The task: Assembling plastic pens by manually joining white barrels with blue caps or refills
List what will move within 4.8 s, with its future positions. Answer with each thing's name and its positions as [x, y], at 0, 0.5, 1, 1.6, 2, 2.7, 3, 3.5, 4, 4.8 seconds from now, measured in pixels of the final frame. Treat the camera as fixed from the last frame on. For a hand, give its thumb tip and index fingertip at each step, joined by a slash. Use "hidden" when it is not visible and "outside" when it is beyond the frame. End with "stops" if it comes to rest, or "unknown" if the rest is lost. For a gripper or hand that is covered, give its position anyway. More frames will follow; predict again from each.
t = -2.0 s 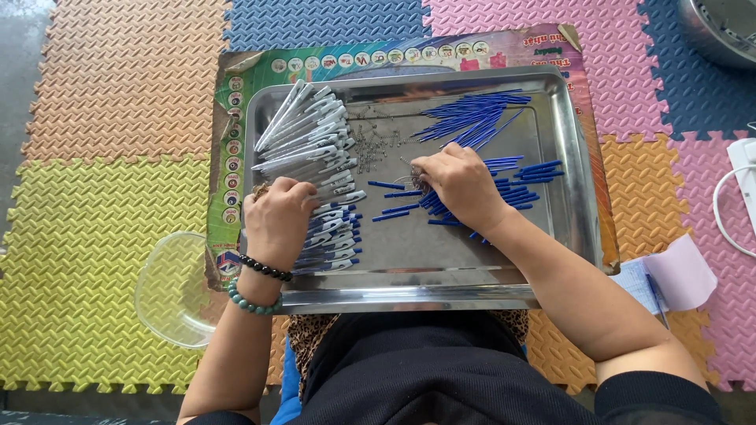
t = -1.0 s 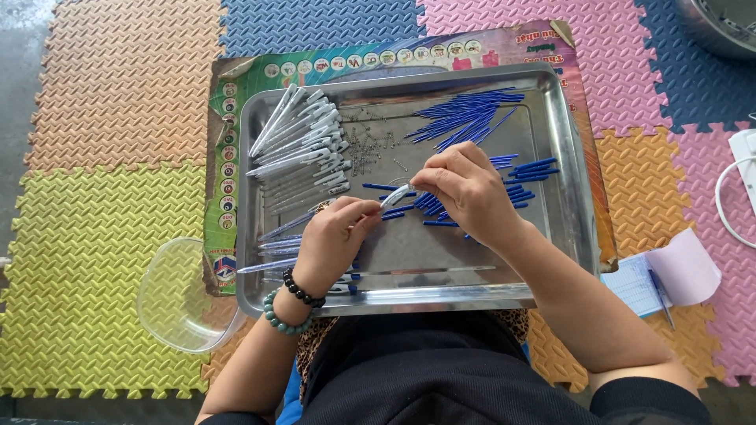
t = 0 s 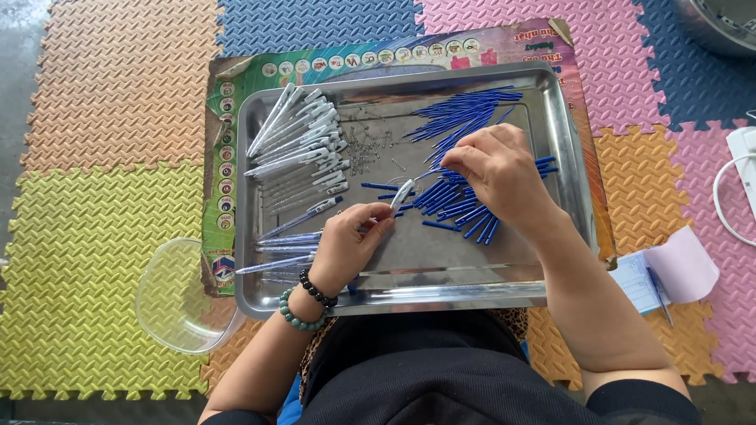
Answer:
white and clear pen barrel: [398, 199] [403, 203] [383, 194] [404, 206] [403, 205] [403, 206] [403, 205] [404, 206] [367, 197] [325, 224]
thin blue ink refill: [450, 166] [420, 186] hidden hidden hidden hidden hidden hidden hidden hidden
blue pen plunger: [441, 226] [441, 226] [435, 226] [428, 173] [429, 177] [426, 183] [422, 188] [408, 185] [394, 183] [350, 219]
left hand: [389, 225]/[393, 204] [392, 225]/[396, 205] [382, 214]/[388, 200] [398, 230]/[401, 211] [397, 229]/[400, 208] [392, 224]/[396, 204] [390, 222]/[395, 204] [390, 224]/[395, 206] [348, 210]/[361, 198] [313, 207]/[311, 202]
right hand: [447, 164]/[441, 159] [430, 173]/[414, 172] [431, 227]/[434, 221] [442, 159]/[445, 152] [443, 165]/[445, 156] [438, 178]/[430, 175] [430, 181]/[426, 186] [425, 179]/[424, 194] [411, 174]/[409, 178] [420, 166]/[413, 160]

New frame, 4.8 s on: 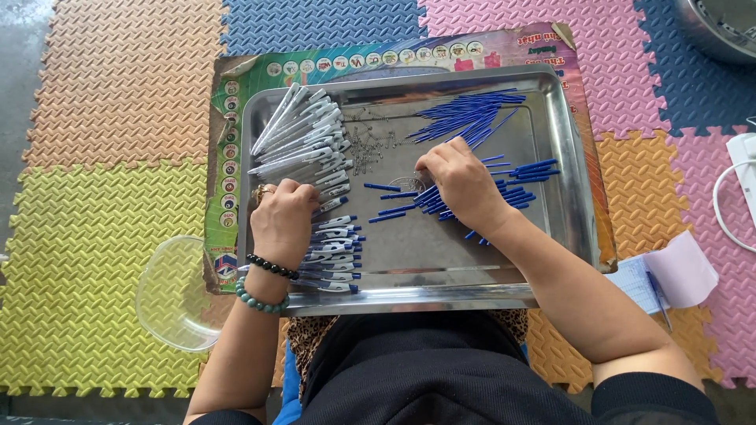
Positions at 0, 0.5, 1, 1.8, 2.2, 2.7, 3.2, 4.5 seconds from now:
white and clear pen barrel: [330, 194] [374, 189] [388, 191] [390, 190] [393, 193] [400, 202] [378, 187] [404, 201]
thin blue ink refill: hidden hidden hidden [464, 175] [452, 158] [432, 174] [381, 159] hidden
blue pen plunger: hidden hidden hidden hidden hidden hidden [414, 196] [430, 168]
left hand: [315, 206]/[313, 202] [362, 204]/[366, 195] [374, 211]/[378, 198] [387, 214]/[384, 191] [389, 217]/[388, 194] [391, 220]/[393, 197] [377, 205]/[379, 188] [398, 227]/[399, 207]
right hand: [423, 167]/[416, 160] [417, 172]/[413, 164] [420, 174]/[410, 165] [464, 172]/[473, 172] [458, 158]/[451, 152] [442, 166]/[431, 160] [423, 191]/[424, 187] [436, 164]/[435, 148]

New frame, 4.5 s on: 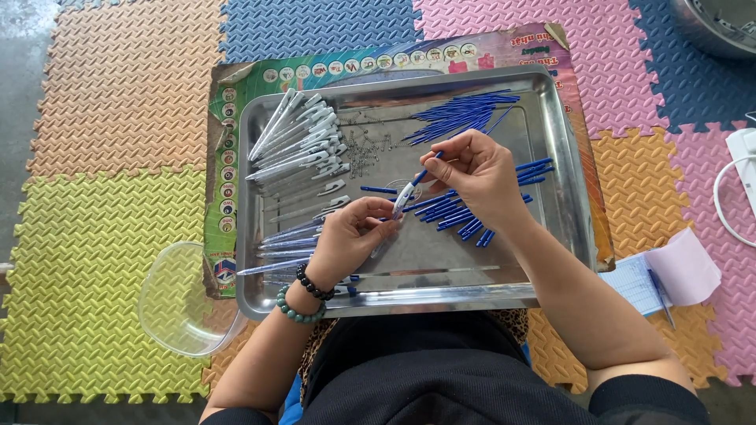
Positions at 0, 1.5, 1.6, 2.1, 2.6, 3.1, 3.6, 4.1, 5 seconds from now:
white and clear pen barrel: [402, 202] [402, 202] [403, 204] [402, 201] [404, 205] [400, 205] [399, 207] [399, 210] [323, 201]
blue pen plunger: [426, 169] [428, 180] [428, 181] [424, 188] hidden hidden hidden hidden [347, 199]
left hand: [396, 228]/[397, 207] [389, 222]/[394, 201] [390, 220]/[395, 199] [385, 218]/[392, 198] [386, 221]/[394, 201] [382, 223]/[390, 203] [381, 229]/[390, 207] [383, 229]/[392, 207] [303, 197]/[315, 188]
right hand: [433, 165]/[432, 148] [439, 169]/[440, 168] [437, 171]/[430, 169] [424, 181]/[420, 185] [421, 180]/[427, 201] [424, 184]/[417, 191] [419, 183]/[419, 198] [417, 173]/[431, 217] [373, 164]/[374, 166]

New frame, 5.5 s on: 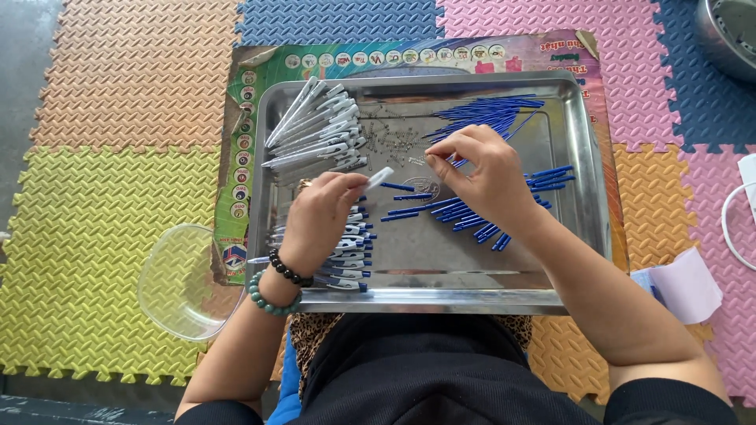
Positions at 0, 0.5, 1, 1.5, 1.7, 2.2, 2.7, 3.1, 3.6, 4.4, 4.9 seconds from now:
white and clear pen barrel: [371, 183] [393, 178] [395, 173] [399, 184] [397, 183] [385, 174] [394, 175] [407, 184] [414, 191] [410, 192] [414, 199]
thin blue ink refill: hidden hidden hidden hidden hidden hidden hidden hidden hidden [455, 155] [441, 170]
small metal spring: [417, 162] [440, 156] [421, 187] [417, 197] [417, 195] [417, 194] [433, 162] [433, 166] hidden hidden hidden
left hand: [359, 188]/[367, 181] [381, 191]/[387, 176] [419, 197]/[417, 184] [417, 206]/[410, 204] [413, 203]/[408, 197] [414, 203]/[410, 181] [418, 201]/[404, 179] [406, 193]/[411, 179] [410, 199]/[418, 181] [408, 203]/[411, 181] [407, 211]/[415, 190]
right hand: [431, 160]/[427, 153] [452, 153]/[453, 153] [432, 184]/[428, 183] [428, 197]/[420, 193] [426, 191]/[421, 189] [424, 196]/[419, 190] [441, 167]/[439, 159] [446, 164]/[439, 157] [443, 177]/[432, 169] [469, 148]/[465, 141] [463, 152]/[444, 147]

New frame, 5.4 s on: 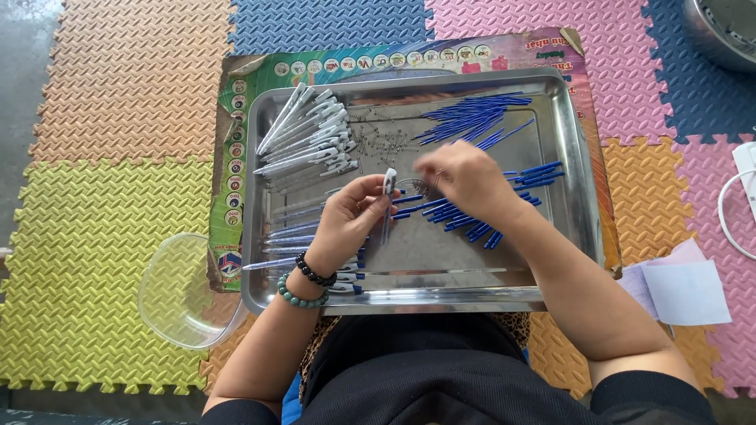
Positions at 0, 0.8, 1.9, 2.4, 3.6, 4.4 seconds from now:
white and clear pen barrel: [389, 190] [392, 189] [403, 196] stops
left hand: [385, 198]/[391, 178] [388, 200]/[390, 181] [397, 210]/[402, 189] [396, 208]/[403, 189] [399, 206]/[410, 193] [396, 210]/[403, 190]
right hand: [423, 177]/[416, 165] [434, 163]/[424, 156] [435, 159]/[425, 152] [434, 160]/[424, 156] [432, 154]/[423, 151] [432, 167]/[421, 164]

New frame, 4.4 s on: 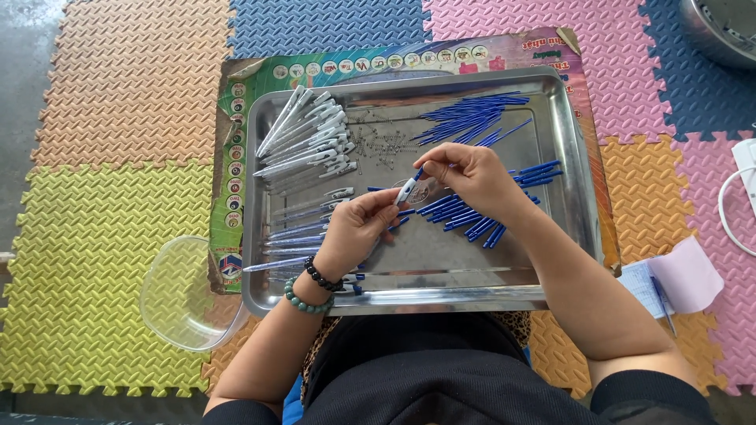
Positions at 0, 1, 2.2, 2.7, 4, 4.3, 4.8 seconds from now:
white and clear pen barrel: [403, 195] [404, 192] [320, 211] stops
white and clear pen barrel: [333, 172] [333, 172] [333, 172] [340, 190] [397, 194] [400, 199] [401, 202]
blue pen plunger: [419, 174] [426, 174] [349, 206] hidden hidden hidden hidden
small metal spring: hidden hidden [366, 174] [382, 175] hidden hidden hidden
left hand: [395, 210]/[402, 191] [386, 210]/[395, 196] [314, 201]/[321, 198] [329, 199]/[334, 188] [391, 211]/[396, 194] [395, 216]/[398, 198] [394, 222]/[398, 203]
right hand: [429, 167]/[419, 165] [430, 167]/[422, 175] [372, 170]/[368, 173] [386, 176]/[386, 169] [480, 170]/[481, 166] [479, 174]/[481, 165] [465, 170]/[460, 164]

